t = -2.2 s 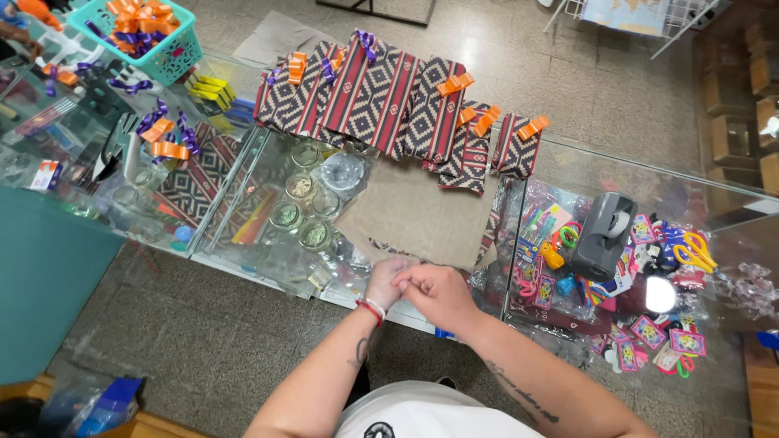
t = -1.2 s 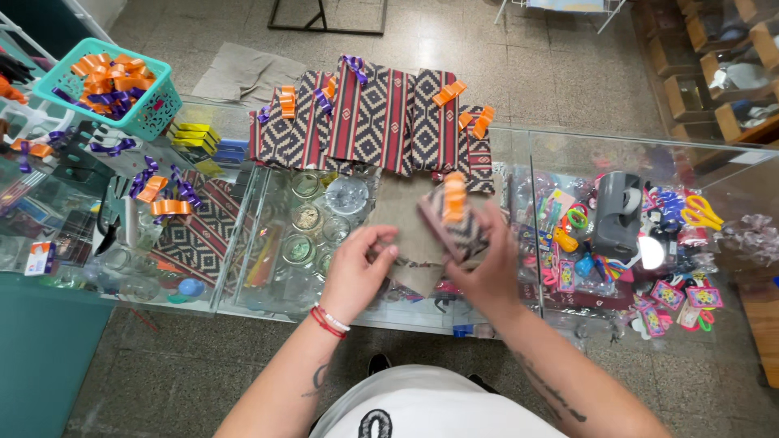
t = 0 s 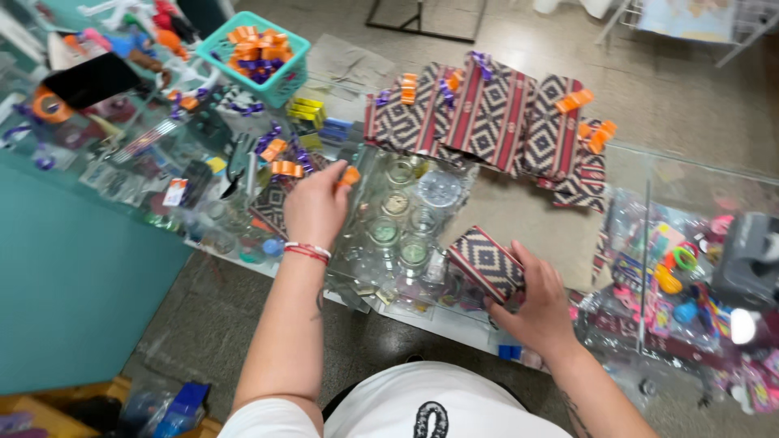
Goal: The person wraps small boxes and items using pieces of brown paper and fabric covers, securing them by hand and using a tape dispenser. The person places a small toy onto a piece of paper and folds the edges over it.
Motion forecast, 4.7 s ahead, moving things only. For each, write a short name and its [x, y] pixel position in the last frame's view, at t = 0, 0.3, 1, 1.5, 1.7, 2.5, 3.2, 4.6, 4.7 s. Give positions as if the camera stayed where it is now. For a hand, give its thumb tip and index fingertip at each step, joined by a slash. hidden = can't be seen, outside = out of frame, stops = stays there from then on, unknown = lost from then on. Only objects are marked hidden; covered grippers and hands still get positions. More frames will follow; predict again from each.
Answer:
small patterned wrapping paper with brown backing: [487, 263] [491, 259] [508, 269] [494, 245] [492, 249] [491, 253] [491, 255] stops
orange ribbon bow: [349, 176] [290, 170] [296, 186] stops
left hand: [346, 189]/[344, 166] [281, 184]/[285, 170] [488, 279]/[504, 230] [479, 252]/[477, 213] [480, 249]/[476, 213] [481, 253]/[482, 221] stops
right hand: [491, 302]/[517, 244] [489, 293]/[519, 245] [557, 259]/[540, 247] [531, 269]/[532, 239] [521, 270]/[519, 248] [518, 286]/[517, 270] [519, 286]/[518, 271] [546, 290]/[541, 294] [550, 292]/[546, 297]

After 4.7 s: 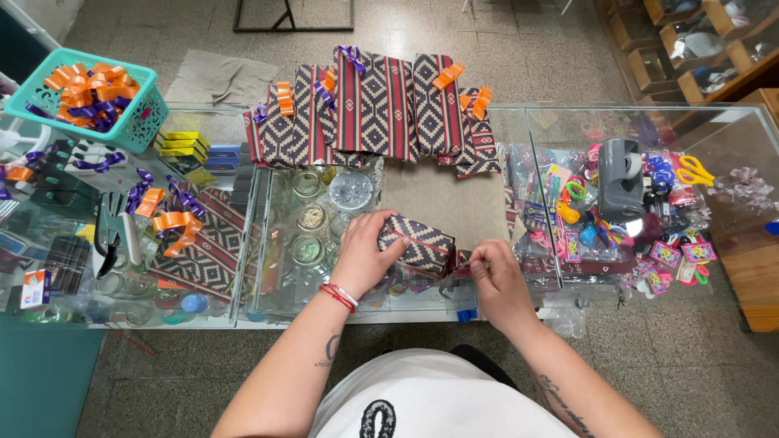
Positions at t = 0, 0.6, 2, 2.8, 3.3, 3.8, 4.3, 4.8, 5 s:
left hand: [406, 243]/[396, 215] [401, 238]/[388, 214] [440, 256]/[442, 237] [439, 254]/[441, 236] [462, 272]/[466, 273] [441, 270]/[454, 273] [446, 266]/[441, 276] [444, 270]/[446, 280] [444, 280]/[447, 286]
right hand: [475, 260]/[474, 266] [519, 272]/[513, 273] [484, 243]/[486, 243] [481, 238]/[481, 238] [458, 278]/[466, 272] [441, 271]/[447, 264] [446, 262]/[440, 266] [435, 277]/[444, 252] [439, 286]/[445, 262]

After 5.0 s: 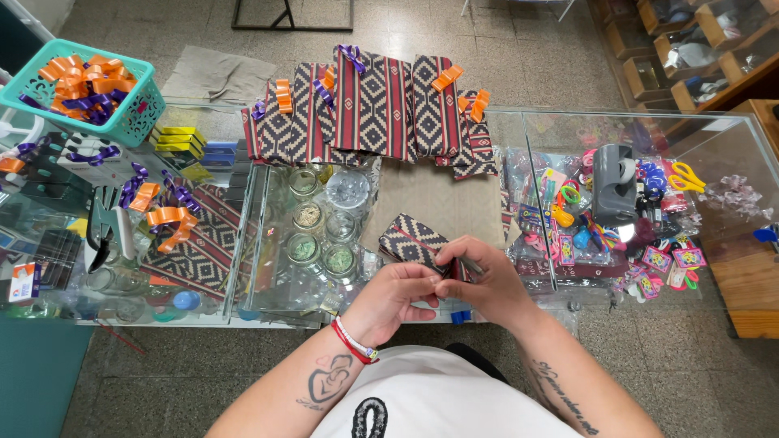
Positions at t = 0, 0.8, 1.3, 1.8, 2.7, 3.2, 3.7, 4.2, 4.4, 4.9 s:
small patterned wrapping paper with brown backing: [414, 241] [414, 241] [414, 241] [414, 241] [421, 246] [432, 244] [446, 230] stops
left hand: [439, 282]/[443, 287] [440, 284]/[446, 291] [439, 267]/[449, 273] [440, 271]/[444, 273] [394, 242]/[401, 234] [411, 256]/[395, 255] [421, 264]/[418, 234] [425, 270]/[413, 251] [424, 270]/[413, 255] [402, 264]/[397, 260]
right hand: [434, 287]/[441, 264] [438, 292]/[445, 271] [441, 278]/[443, 264] [450, 272]/[439, 266] [469, 258]/[472, 301] [491, 243]/[469, 238] [438, 262]/[443, 232] stops

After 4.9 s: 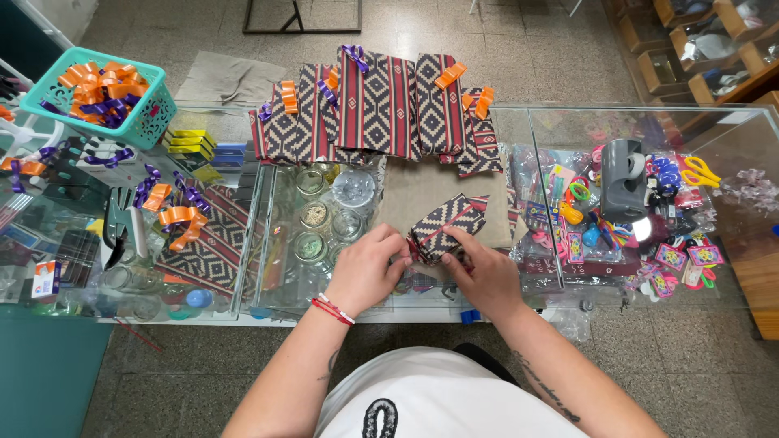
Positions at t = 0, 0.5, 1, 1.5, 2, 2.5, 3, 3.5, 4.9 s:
small patterned wrapping paper with brown backing: [446, 229] [446, 229] [445, 230] [451, 224] [451, 224] [450, 228] [444, 237] [436, 244] [442, 246]
left hand: [406, 262]/[400, 258] [404, 266]/[403, 265] [376, 256]/[378, 253] [448, 262]/[450, 250] [455, 261]/[458, 259] [394, 215]/[402, 246] [392, 220]/[405, 215] [450, 259]/[441, 228] [448, 268]/[444, 239]
right hand: [446, 258]/[446, 230] [445, 257]/[446, 228] [447, 259]/[448, 229] [479, 261]/[464, 257] [456, 267]/[447, 230] [452, 239]/[478, 222] [481, 241]/[446, 217] [467, 241]/[441, 244] [454, 247]/[454, 243]

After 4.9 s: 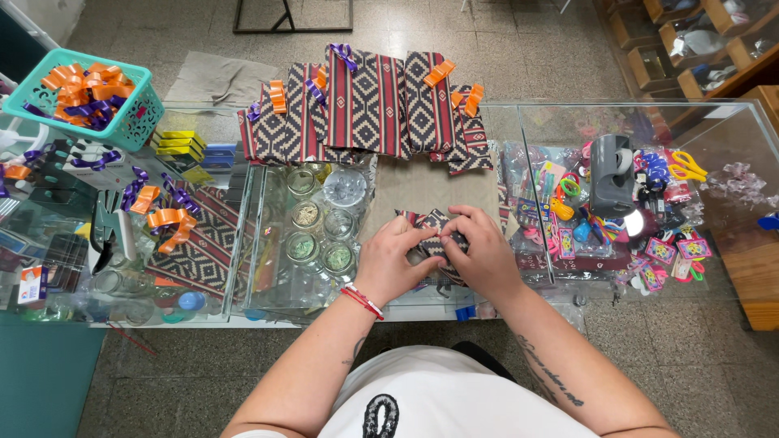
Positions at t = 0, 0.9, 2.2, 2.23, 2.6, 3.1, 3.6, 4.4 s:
small patterned wrapping paper with brown backing: [433, 241] [441, 245] [441, 233] [441, 233] [441, 233] [441, 233] [441, 233] [466, 240]
left hand: [439, 263]/[435, 234] [435, 251]/[436, 231] [458, 248]/[454, 219] [459, 248]/[455, 220] [457, 237]/[454, 225] [495, 264]/[506, 249] [435, 236]/[445, 231] [468, 253]/[462, 247]
right hand: [445, 241]/[445, 238] [461, 236]/[456, 236] [463, 237]/[473, 219] [464, 237]/[469, 223] [457, 253]/[443, 235] [527, 238]/[503, 229] [685, 239]/[673, 237] [730, 232]/[707, 217]

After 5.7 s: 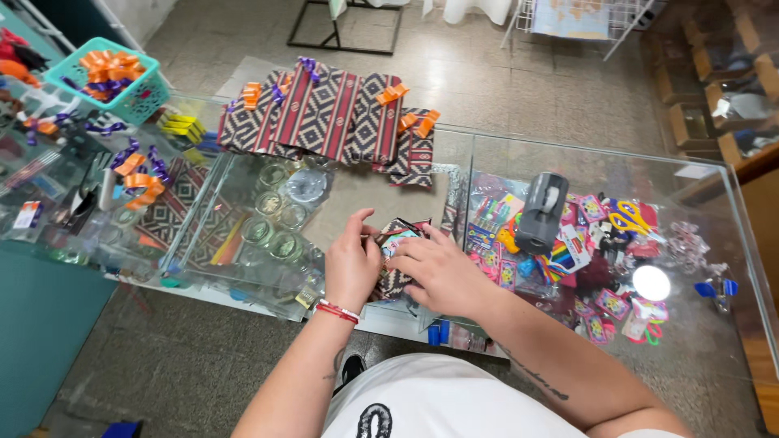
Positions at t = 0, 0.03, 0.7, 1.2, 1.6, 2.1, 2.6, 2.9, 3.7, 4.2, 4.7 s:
small green and blue cartoon box: [394, 243] [394, 243] [394, 243] [394, 243] [387, 242] [384, 241] [384, 241] [384, 241] [505, 276] [663, 397] [488, 238]
left hand: [369, 242]/[372, 213] [364, 241]/[367, 212] [343, 245]/[352, 227] [340, 276]/[343, 229] [379, 241]/[386, 209] [372, 214]/[380, 200] [367, 225]/[360, 198] [367, 227]/[357, 197] [381, 229]/[370, 198] [379, 226]/[367, 195] [376, 227]/[364, 195]
right hand: [407, 292]/[396, 268] [407, 287]/[399, 267] [422, 249]/[419, 248] [409, 303]/[426, 232] [394, 306]/[415, 228] [392, 307]/[415, 229] [397, 303]/[421, 224] [401, 294]/[433, 221] [477, 307]/[538, 265] [647, 386]/[680, 423] [475, 250]/[504, 239]

